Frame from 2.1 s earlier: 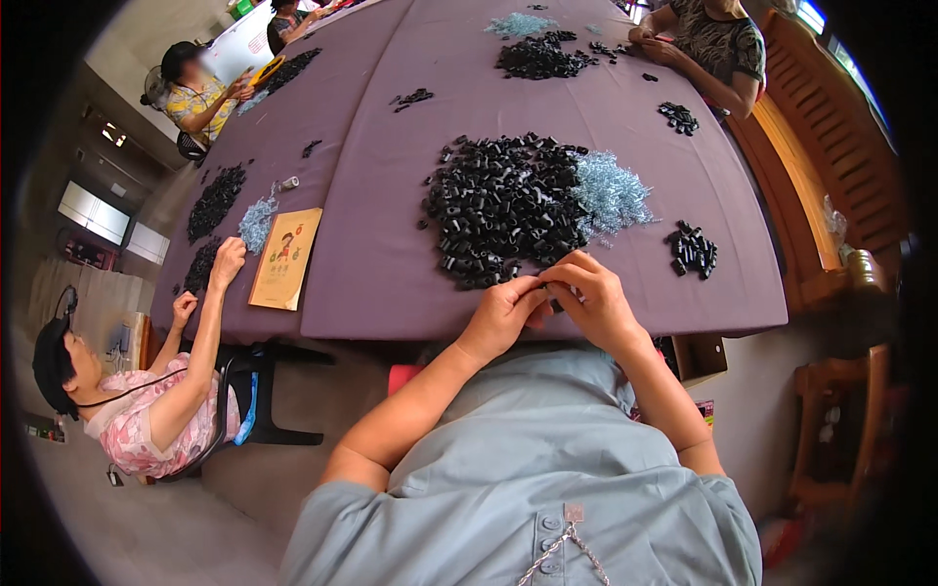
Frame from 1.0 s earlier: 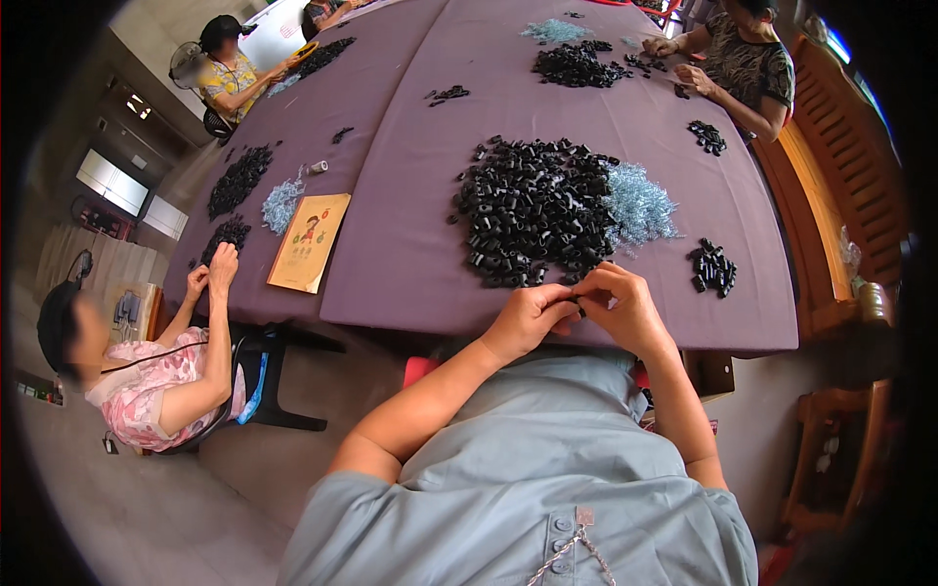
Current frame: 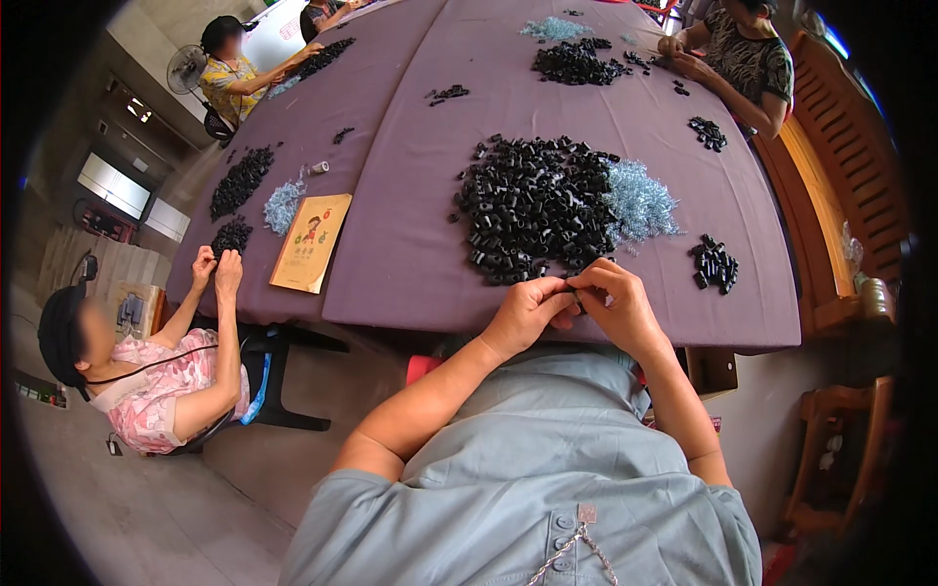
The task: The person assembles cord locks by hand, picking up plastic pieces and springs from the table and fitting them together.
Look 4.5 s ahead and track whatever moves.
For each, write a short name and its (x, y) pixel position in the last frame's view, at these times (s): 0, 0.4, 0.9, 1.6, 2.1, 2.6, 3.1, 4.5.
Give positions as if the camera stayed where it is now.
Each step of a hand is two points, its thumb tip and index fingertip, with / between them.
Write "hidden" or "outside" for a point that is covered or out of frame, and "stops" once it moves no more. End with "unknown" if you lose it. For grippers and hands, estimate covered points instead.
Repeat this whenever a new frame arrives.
right hand: (583, 295)/(575, 283) (581, 301)/(572, 278) (558, 306)/(561, 266) stops

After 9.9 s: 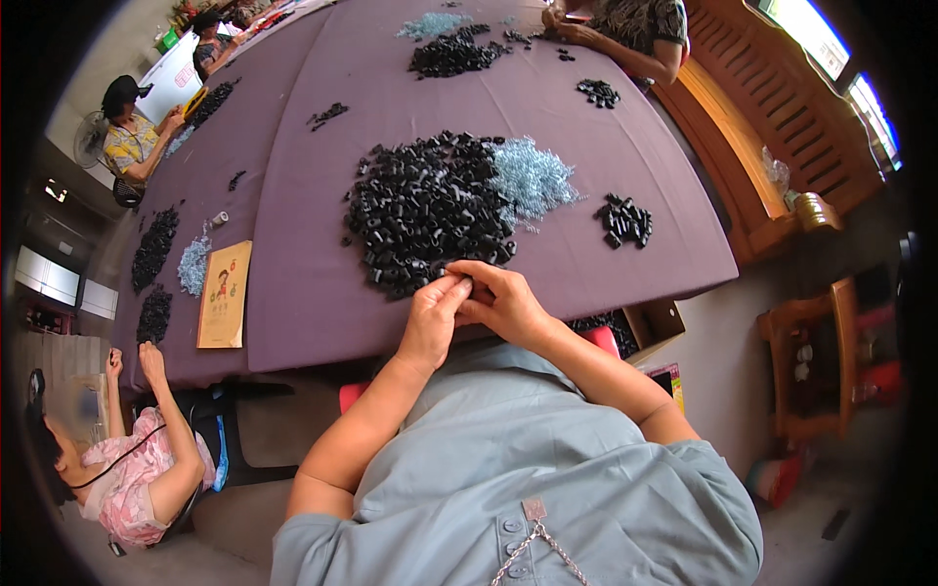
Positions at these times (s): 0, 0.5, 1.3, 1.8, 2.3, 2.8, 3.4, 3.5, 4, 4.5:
black plastic cord lock plunger: hidden hidden hidden hidden hidden hidden (494, 309) (491, 308) (478, 304) (466, 300)
left hand: (463, 282)/(482, 281) (464, 277)/(482, 276) (467, 278)/(486, 277) (463, 278)/(483, 280) (460, 281)/(479, 284) (459, 281)/(479, 283) (458, 282)/(476, 282) (487, 303)/(492, 289) (479, 301)/(468, 289) (481, 305)/(465, 294)
right hand: (459, 305)/(454, 268) (462, 305)/(455, 266) (466, 303)/(457, 267) (464, 301)/(456, 266) (461, 305)/(456, 271) (462, 303)/(453, 272) (580, 202)/(592, 194) (589, 207)/(601, 195) (566, 224)/(568, 206) (543, 236)/(535, 223)

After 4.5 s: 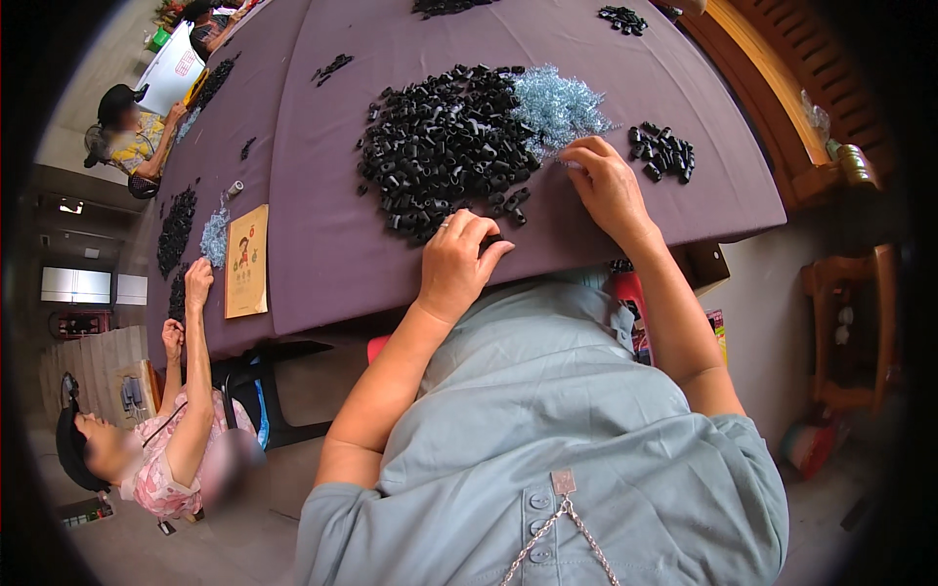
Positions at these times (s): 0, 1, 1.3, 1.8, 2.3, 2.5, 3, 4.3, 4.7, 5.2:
black plastic cord lock plunger: (491, 242) (489, 231) (488, 224) (486, 228) (503, 262) (493, 264) (477, 251) (444, 150) (448, 157) (457, 164)
small metal spring: hidden hidden (510, 211) (498, 233) (499, 254) (492, 259) hidden (446, 150) (451, 157) hidden
black plastic cord lock barrel: hidden hidden hidden hidden hidden hidden (470, 210) (450, 132) (454, 141) (454, 146)
left hand: (508, 246)/(490, 236) (498, 239)/(489, 223) (496, 235)/(488, 223) (473, 223)/(476, 220) (499, 265)/(503, 261) (488, 266)/(496, 265) (474, 249)/(481, 247) (443, 153)/(448, 149) (447, 162)/(454, 154) (459, 168)/(463, 160)
right hand: (572, 170)/(562, 155) (568, 180)/(569, 169) (525, 215)/(522, 206) (508, 234)/(503, 228) (509, 251)/(507, 245) (504, 262)/(500, 257) (487, 212)/(481, 203) (460, 133)/(440, 117) (459, 138)/(455, 133) (459, 141)/(455, 140)

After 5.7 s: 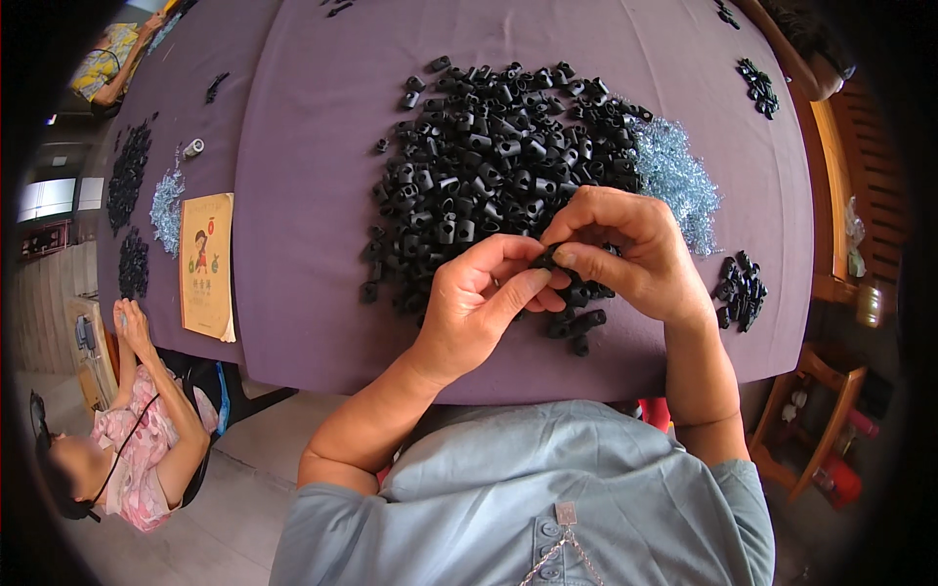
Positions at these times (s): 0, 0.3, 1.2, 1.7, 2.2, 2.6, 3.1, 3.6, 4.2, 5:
black plastic cord lock plunger: (539, 264) (535, 257) (512, 252) (526, 255) (530, 258) (531, 259) (534, 261) (538, 269) (543, 272) (523, 253)
black plastic cord lock barrel: (551, 255) (548, 250) (522, 251) (535, 252) (534, 253) (535, 246) (545, 251) (548, 264) (553, 266) (530, 253)
left hand: (542, 274)/(548, 253) (536, 268)/(542, 250) (510, 253)/(520, 238) (525, 259)/(528, 239) (528, 266)/(539, 251) (525, 265)/(535, 250) (529, 271)/(532, 248) (536, 278)/(538, 254) (540, 282)/(543, 260) (527, 257)/(535, 242)
right hand: (560, 253)/(558, 243) (563, 252)/(551, 240) (536, 256)/(510, 233) (550, 253)/(534, 237) (542, 257)/(532, 244) (545, 252)/(532, 236) (556, 257)/(549, 239) (567, 263)/(557, 250) (569, 267)/(560, 255) (545, 262)/(529, 240)

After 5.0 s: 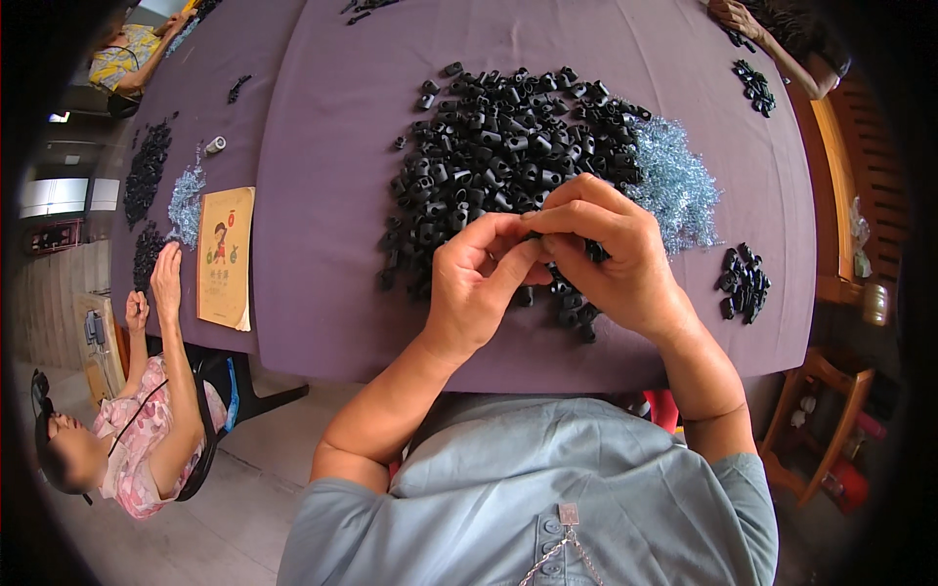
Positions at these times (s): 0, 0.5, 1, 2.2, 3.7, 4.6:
left hand: (533, 240)/(542, 227) (518, 231)/(537, 225) (513, 235)/(541, 225) (500, 239)/(528, 230) (527, 216)/(546, 215) (533, 239)/(549, 223)
right hand: (551, 244)/(535, 222) (522, 265)/(517, 197) (515, 278)/(511, 205) (505, 281)/(504, 218) (512, 256)/(511, 199) (523, 257)/(514, 207)

